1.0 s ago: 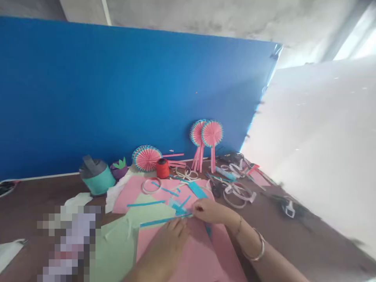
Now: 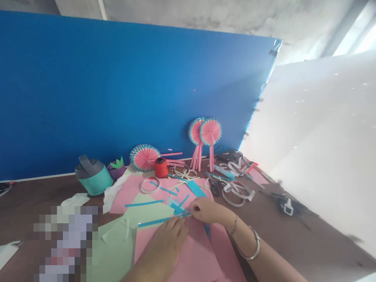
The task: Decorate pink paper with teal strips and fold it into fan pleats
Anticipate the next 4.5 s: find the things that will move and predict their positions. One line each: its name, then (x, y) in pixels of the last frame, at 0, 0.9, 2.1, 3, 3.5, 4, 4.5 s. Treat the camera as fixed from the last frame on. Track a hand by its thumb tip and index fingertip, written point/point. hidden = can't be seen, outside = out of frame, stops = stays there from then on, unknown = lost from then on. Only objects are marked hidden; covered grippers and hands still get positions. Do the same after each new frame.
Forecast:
pink paper sheet: (188, 257) (189, 258) (186, 255) (182, 248) (179, 246) (179, 244) (177, 243)
left hand: (179, 240)/(189, 229) (179, 239)/(190, 227) (173, 244)/(188, 230) (167, 231)/(177, 213) (168, 219)/(172, 210) stops
right hand: (196, 212)/(201, 214) (197, 214)/(201, 217) (200, 211)/(210, 211) (201, 209)/(202, 213) (196, 207)/(201, 209) (192, 213)/(188, 200) (197, 204)/(196, 207)

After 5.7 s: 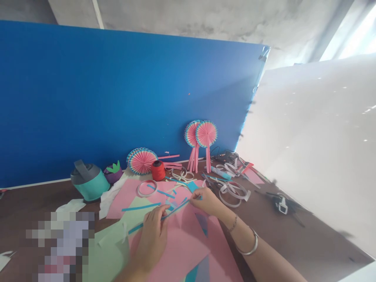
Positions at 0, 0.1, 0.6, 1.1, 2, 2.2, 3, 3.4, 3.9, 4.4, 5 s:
pink paper sheet: (174, 244) (174, 243) (171, 237) (175, 242) (171, 239) (170, 235) (179, 232) (183, 245) (179, 248) (177, 249) (176, 250)
thin teal paper strip: (165, 217) (165, 216) (160, 210) (165, 214) (161, 213) (155, 213) (157, 226) (158, 239) (152, 247) (148, 252) (147, 253)
black-handled scissors: (211, 184) (211, 184) (211, 184) (211, 184) (210, 182) (209, 182) (193, 188) (186, 198) (181, 211) (182, 216) (180, 214)
left hand: (164, 219)/(168, 209) (164, 218)/(168, 209) (157, 214)/(161, 203) (162, 218)/(171, 208) (162, 212)/(164, 212) (160, 209)/(161, 212) (165, 210)/(163, 213) (171, 215)/(171, 215) (166, 209)/(165, 216) (165, 211)/(168, 213) (165, 211)/(169, 210)
right hand: (193, 202)/(193, 206) (192, 201)/(192, 205) (195, 185)/(191, 187) (194, 194)/(187, 178) (218, 188)/(214, 184) (219, 186)/(215, 184) (195, 190)/(192, 188) (186, 210)/(184, 201) (184, 217)/(179, 212) (191, 220)/(178, 220) (192, 219)/(178, 222)

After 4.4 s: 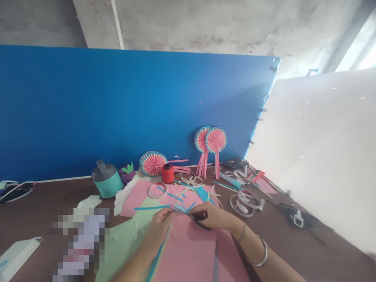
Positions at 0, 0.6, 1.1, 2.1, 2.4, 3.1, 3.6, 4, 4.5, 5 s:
pink paper sheet: (187, 251) (186, 251) (187, 252) (180, 251) (181, 245) (182, 218) (179, 247) (175, 244) (180, 239) (170, 239)
thin teal paper strip: (159, 251) (159, 251) (159, 252) (152, 254) (154, 245) (167, 236) (188, 255) (204, 269) hidden hidden
black-handled scissors: (193, 217) (192, 215) (192, 216) (219, 190) (221, 191) (221, 196) stops
white tape roll: (157, 190) (157, 190) (157, 190) (157, 190) (157, 190) (157, 190) (157, 190) (157, 190) (162, 180) (175, 196)
left hand: (175, 213)/(178, 215) (175, 213)/(179, 212) (175, 211)/(177, 214) (172, 206)/(168, 211) (166, 201)/(165, 206) (155, 198)/(155, 198) (165, 208)/(168, 204) (182, 268)/(188, 237) (176, 249)/(182, 236) (168, 206)/(161, 190)
right hand: (200, 224)/(188, 223) (202, 223)/(188, 224) (201, 224)/(192, 227) (222, 192)/(222, 193) (225, 196)/(224, 194) (197, 205)/(200, 210) (185, 215)/(179, 215) (185, 195)/(180, 198) (166, 190)/(163, 189) (183, 211)/(175, 214)

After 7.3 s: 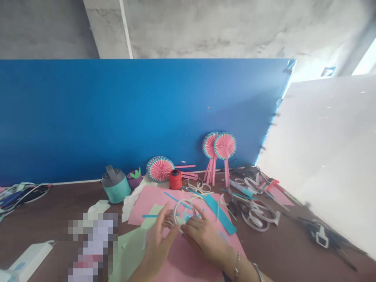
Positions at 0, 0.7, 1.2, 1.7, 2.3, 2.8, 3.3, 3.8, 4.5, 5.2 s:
white tape roll: (184, 214) (184, 217) (196, 209) (197, 205) (198, 203) (200, 202) (201, 199) (200, 199) (199, 195) (183, 191)
strip of white tape: hidden hidden (177, 211) (177, 207) (177, 207) (177, 206) (177, 205) (176, 206) (175, 208) (164, 208)
left hand: (176, 223)/(172, 207) (171, 220)/(173, 220) (162, 209)/(160, 213) (156, 206)/(146, 201) (155, 205)/(146, 201) (153, 204)/(147, 201) (155, 205)/(146, 202) (153, 206)/(144, 202) (157, 215)/(146, 213) (146, 216)/(140, 210)
right hand: (186, 232)/(181, 233) (186, 233)/(180, 235) (195, 213)/(200, 220) (203, 207)/(201, 212) (205, 207)/(201, 212) (205, 205)/(200, 208) (206, 203)/(199, 205) (206, 203)/(198, 202) (207, 200)/(200, 202) (188, 200)/(180, 197)

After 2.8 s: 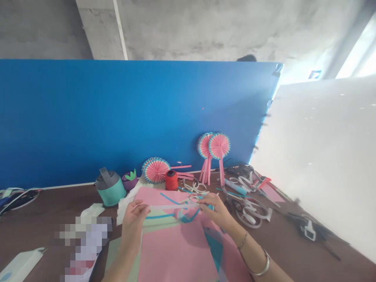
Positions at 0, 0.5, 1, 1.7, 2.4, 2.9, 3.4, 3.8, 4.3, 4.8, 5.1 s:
white tape roll: (196, 201) (196, 199) (195, 199) (195, 195) (179, 191) (175, 198) stops
strip of white tape: (173, 207) (172, 206) (171, 207) (170, 208) (159, 209) (162, 209) (168, 225) (170, 228) stops
left hand: (148, 205)/(142, 203) (150, 207)/(141, 203) (148, 207)/(139, 203) (151, 216)/(140, 215) (140, 218)/(133, 211) (140, 207)/(131, 201) (144, 225)/(139, 222) (143, 232)/(142, 224) (142, 236)/(143, 225) stops
right hand: (200, 204)/(196, 208) (201, 203)/(194, 204) (201, 203)/(193, 202) (202, 200)/(195, 201) (184, 201)/(176, 198) (192, 210)/(185, 204) (194, 219)/(191, 221) (197, 222)/(190, 207) stops

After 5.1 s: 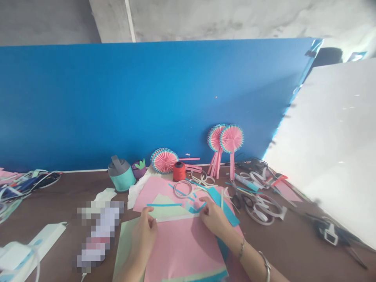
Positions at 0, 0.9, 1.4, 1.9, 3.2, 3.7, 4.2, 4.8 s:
pink paper sheet: (183, 248) (183, 248) (183, 248) (183, 248) (190, 244) (195, 231) (188, 231) (184, 240)
thin teal paper strip: (204, 279) (204, 279) (204, 279) (204, 279) (198, 277) (197, 264) (191, 261) (193, 265)
strip of white tape: (177, 217) (178, 218) (178, 217) (178, 217) (182, 209) (186, 201) (184, 201) (202, 204)
left hand: (151, 221)/(153, 212) (151, 222)/(154, 212) (151, 222)/(155, 212) (147, 223)/(153, 215) (163, 210)/(164, 206) (169, 202)/(164, 210) (166, 202)/(160, 214) (169, 210)/(171, 216)
right hand: (206, 214)/(199, 201) (207, 216)/(199, 200) (207, 217)/(198, 201) (210, 215)/(201, 202) (203, 207)/(204, 213) (207, 200)/(208, 205) (217, 191)/(214, 188) (177, 209)/(174, 213)

